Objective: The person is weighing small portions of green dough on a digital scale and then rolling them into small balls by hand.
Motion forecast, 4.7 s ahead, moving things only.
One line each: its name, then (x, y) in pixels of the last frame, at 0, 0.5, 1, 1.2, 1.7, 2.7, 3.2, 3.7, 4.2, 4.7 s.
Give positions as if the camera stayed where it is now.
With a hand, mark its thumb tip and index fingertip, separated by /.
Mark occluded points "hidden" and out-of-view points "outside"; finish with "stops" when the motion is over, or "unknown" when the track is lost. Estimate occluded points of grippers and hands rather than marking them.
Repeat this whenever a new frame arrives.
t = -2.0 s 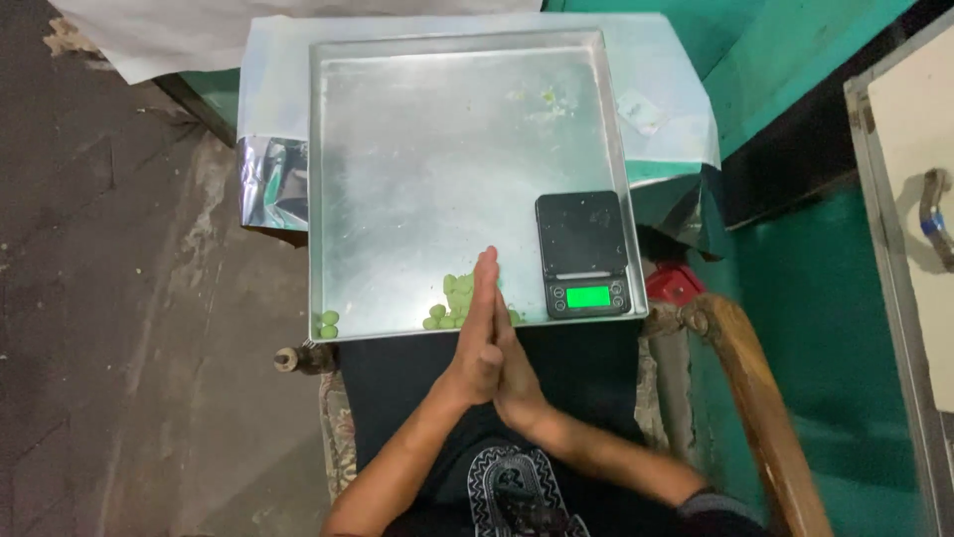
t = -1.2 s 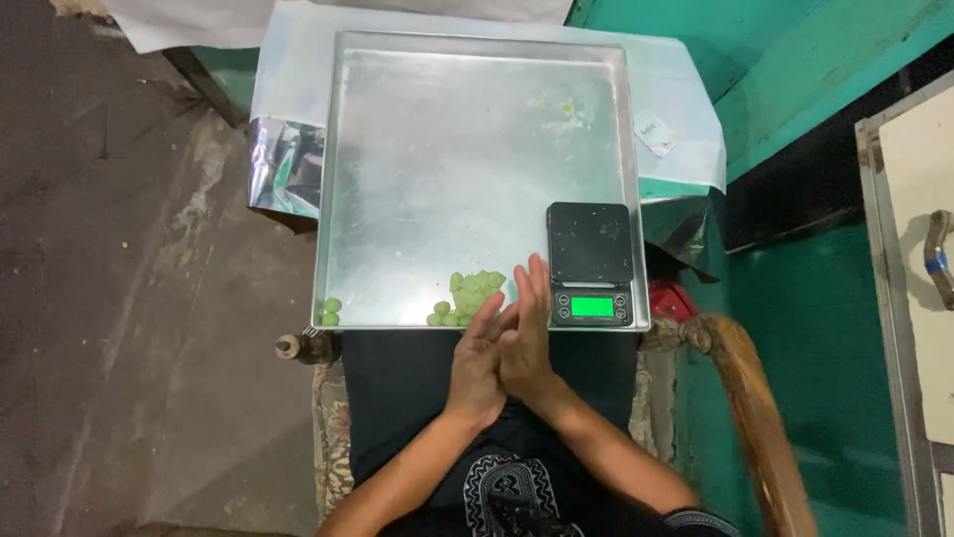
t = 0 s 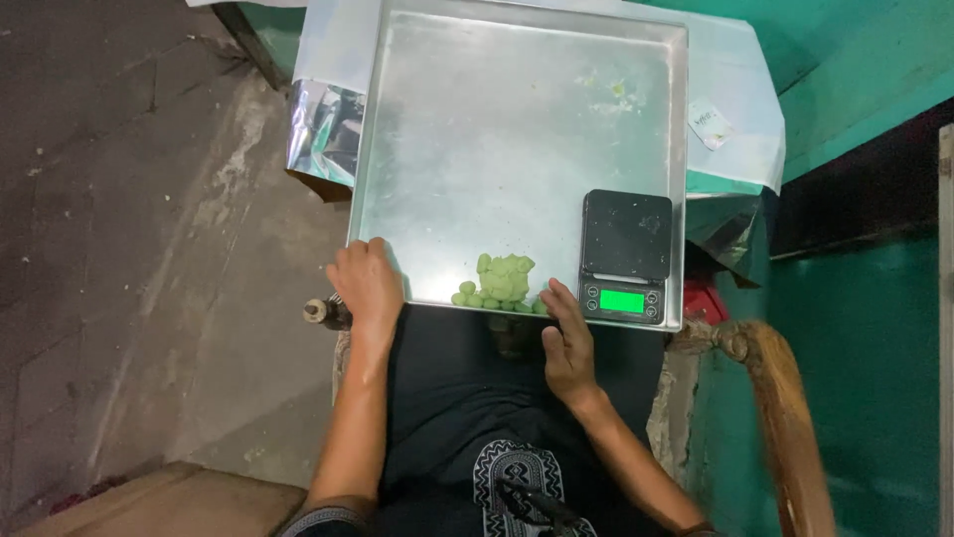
small green dough portion: (459, 298) (459, 298) hidden hidden hidden (518, 313) (585, 274) (621, 270) stops
left hand: (378, 262)/(379, 256) (372, 261)/(367, 248) (473, 293)/(467, 288) (469, 292)/(471, 286) (474, 288)/(480, 286) (519, 312)/(518, 302) (507, 306)/(508, 295) (479, 291)/(482, 282) (482, 278)/(482, 269) (483, 280)/(485, 273)
right hand: (546, 328)/(540, 294) (543, 315)/(541, 291) (528, 313)/(528, 296) (526, 314)/(527, 297) (525, 313)/(524, 296) (518, 321)/(521, 309) (589, 278)/(587, 274) (660, 263)/(659, 254) (665, 273)/(664, 263) (661, 275)/(660, 265)

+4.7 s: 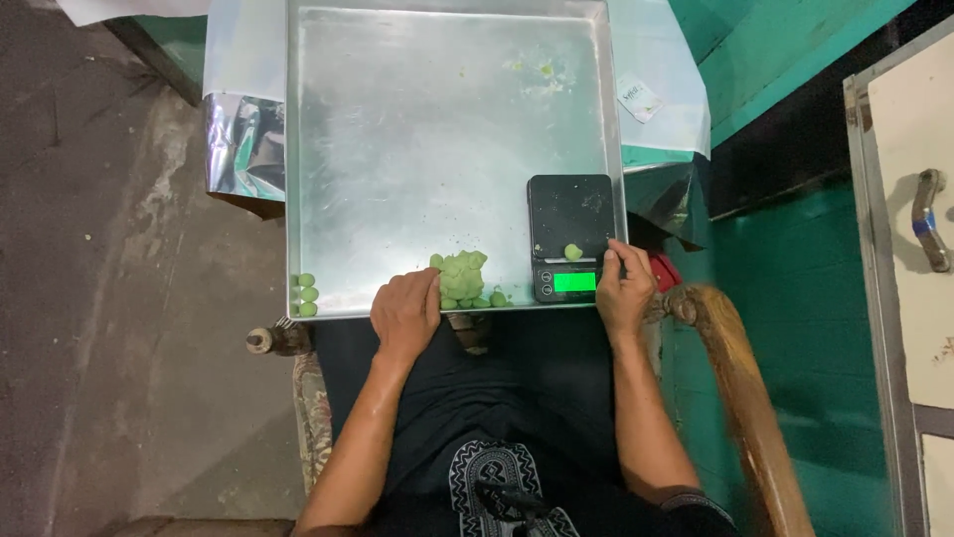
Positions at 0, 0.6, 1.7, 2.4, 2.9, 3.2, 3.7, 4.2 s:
small green dough portion: (572, 252) (574, 250) (478, 316) (480, 326) (485, 333) (485, 332) (484, 329) (485, 341)
left hand: (437, 279)/(438, 272) (436, 279)/(438, 273) (478, 322)/(478, 311) (479, 326)/(481, 317) (477, 319)/(485, 319) stops
right hand: (611, 251)/(608, 242) (566, 254)/(577, 247) (481, 330)/(479, 321) (479, 334)/(481, 319) (478, 339)/(479, 315) (476, 341)/(477, 322) (477, 335)/(481, 320) (478, 345)/(479, 327)

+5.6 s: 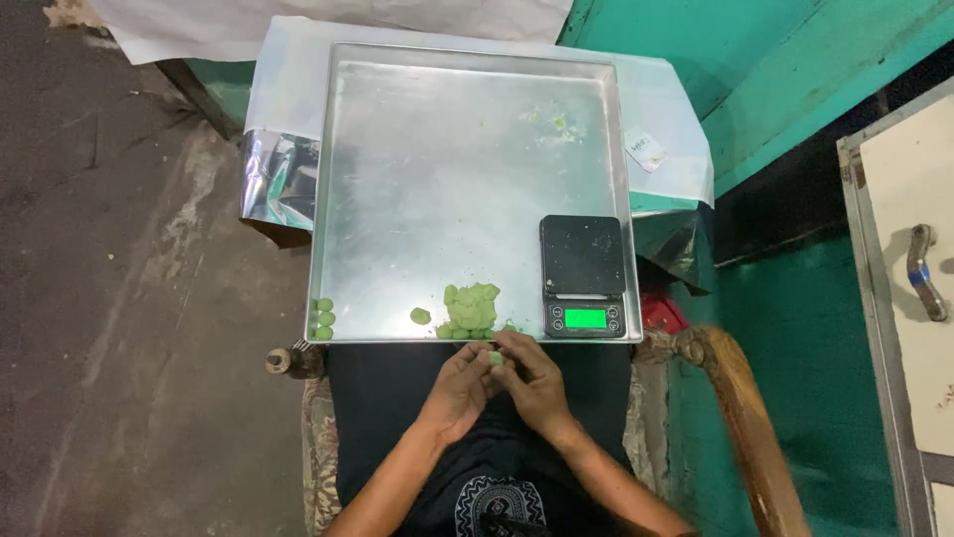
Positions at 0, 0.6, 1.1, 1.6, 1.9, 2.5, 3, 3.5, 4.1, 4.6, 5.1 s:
left hand: (489, 352)/(495, 347) (503, 354)/(513, 357) (487, 356)/(497, 362) (506, 372)/(524, 372) (495, 366)/(512, 368) (501, 380)/(514, 354) (486, 367)/(491, 346) (493, 359)/(497, 358) (495, 367)/(514, 359) (493, 361)/(509, 372) (492, 363)/(511, 357)
right hand: (494, 365)/(493, 347) (490, 375)/(495, 343) (490, 374)/(492, 352) (489, 391)/(485, 368) (495, 370)/(491, 360) (493, 393)/(475, 373) (486, 381)/(488, 362) (502, 370)/(503, 363) (496, 376)/(494, 365) (491, 375)/(493, 367) (493, 366)/(489, 354)

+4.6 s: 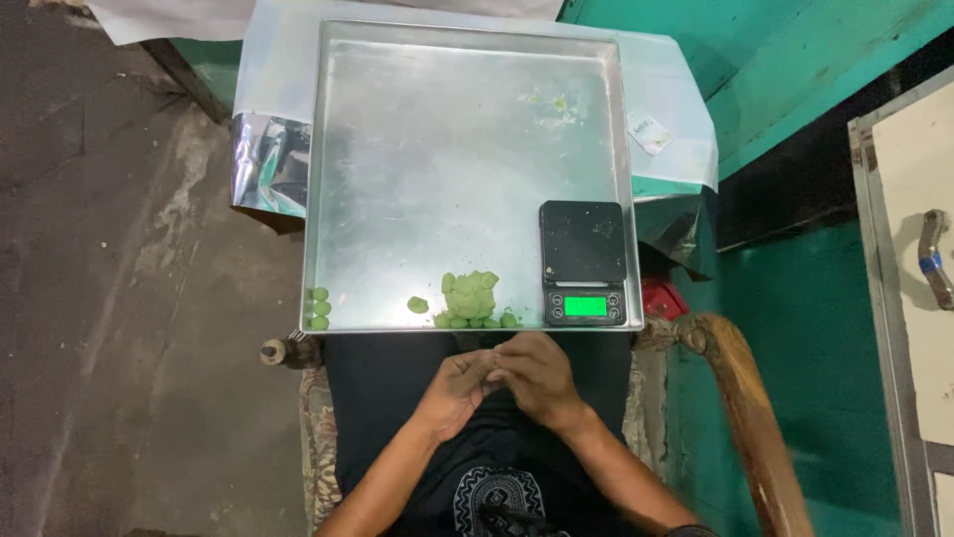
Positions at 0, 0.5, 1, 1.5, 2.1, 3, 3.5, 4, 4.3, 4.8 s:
left hand: (494, 352)/(510, 363) (492, 354)/(511, 348) (502, 357)/(512, 368) (496, 346)/(515, 355) (512, 351)/(524, 369) (506, 338)/(521, 333) (493, 342)/(499, 330) (501, 351)/(516, 350) (489, 345)/(505, 359) (499, 342)/(515, 350)

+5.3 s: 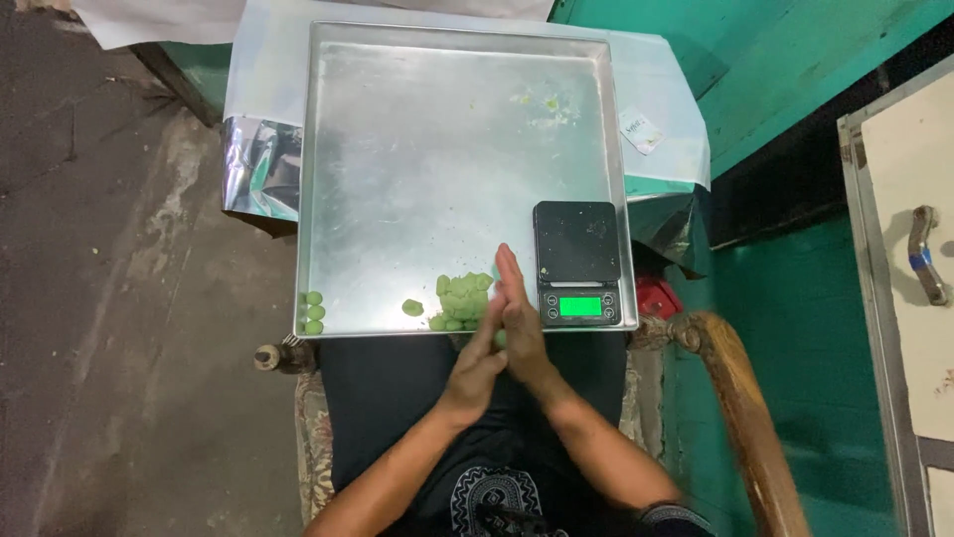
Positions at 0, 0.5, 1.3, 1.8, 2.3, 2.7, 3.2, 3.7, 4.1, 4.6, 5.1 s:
left hand: (503, 344)/(500, 302) (454, 343)/(469, 269) (482, 370)/(488, 271) (487, 386)/(493, 274) (502, 381)/(494, 274) (505, 386)/(499, 277) (503, 367)/(498, 269) (513, 359)/(502, 266) (512, 355)/(505, 274) (511, 372)/(512, 287) (536, 412)/(539, 297)
right hand: (502, 311)/(499, 256) (497, 335)/(498, 256) (520, 332)/(509, 260) (510, 324)/(505, 266) (513, 330)/(503, 276) (505, 333)/(494, 284) (524, 332)/(499, 292) (531, 326)/(501, 283) (538, 321)/(503, 281) (529, 309)/(517, 265) (546, 302)/(515, 261)

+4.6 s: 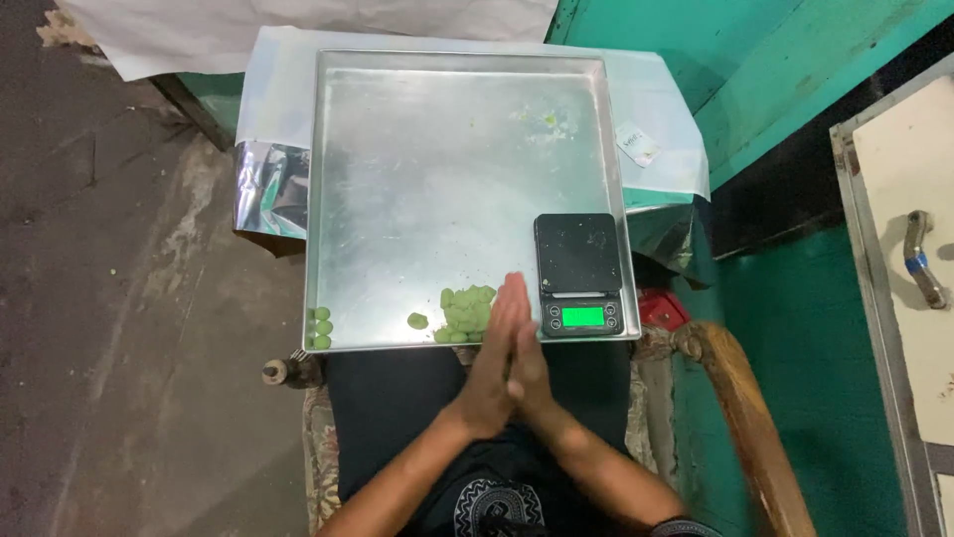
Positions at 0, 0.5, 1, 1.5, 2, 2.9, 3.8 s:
left hand: (510, 382)/(510, 300) (534, 421)/(536, 309) (543, 429)/(541, 326) (553, 415)/(556, 322) (501, 348)/(484, 310) (513, 396)/(516, 308) (456, 352)/(481, 294)
right hand: (528, 321)/(517, 278) (545, 314)/(514, 275) (558, 309)/(507, 274) (544, 326)/(489, 291) (528, 327)/(473, 311) (521, 336)/(490, 302) (460, 407)/(480, 311)

